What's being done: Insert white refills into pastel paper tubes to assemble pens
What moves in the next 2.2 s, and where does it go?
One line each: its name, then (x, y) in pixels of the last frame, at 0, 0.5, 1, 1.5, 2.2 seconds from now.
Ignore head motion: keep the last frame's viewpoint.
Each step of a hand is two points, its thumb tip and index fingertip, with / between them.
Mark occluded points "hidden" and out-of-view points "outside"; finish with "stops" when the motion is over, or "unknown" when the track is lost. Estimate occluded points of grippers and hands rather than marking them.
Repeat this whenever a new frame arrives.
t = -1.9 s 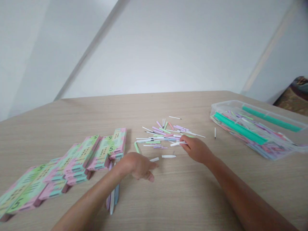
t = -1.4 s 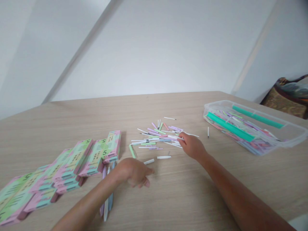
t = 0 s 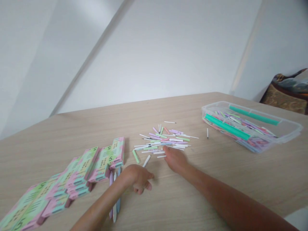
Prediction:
left hand: (141, 192)/(152, 186) (139, 191)/(148, 182) (150, 196)/(152, 186) (160, 207)/(158, 192) (156, 205)/(158, 192)
right hand: (167, 156)/(164, 152) (178, 147)/(176, 147) (179, 148)/(178, 146) (181, 138)/(181, 137) (165, 143)/(165, 143)

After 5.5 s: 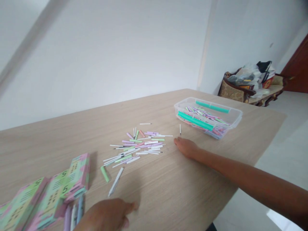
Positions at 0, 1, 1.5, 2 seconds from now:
purple paper tube: hidden (156, 143) (156, 143) (174, 126)
right hand: (179, 146)/(177, 146) (159, 145)/(149, 141) (159, 145)/(148, 141) (174, 129)/(170, 128)

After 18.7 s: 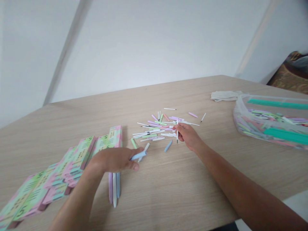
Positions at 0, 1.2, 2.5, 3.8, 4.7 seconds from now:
white pen refill: (177, 132) (165, 142) stops
light blue paper tube: (139, 156) (141, 157) (141, 155) (152, 159) (145, 168)
light blue paper tube: hidden (165, 155) (163, 152) (161, 150) (156, 168)
left hand: (138, 167)/(143, 149) (139, 167)/(140, 166) (137, 166)/(141, 160) (156, 175)/(154, 149) (147, 181)/(143, 174)
right hand: (175, 126)/(174, 131) (162, 157)/(161, 156) (159, 157)/(156, 155) (155, 152)/(158, 157) (150, 176)/(144, 164)

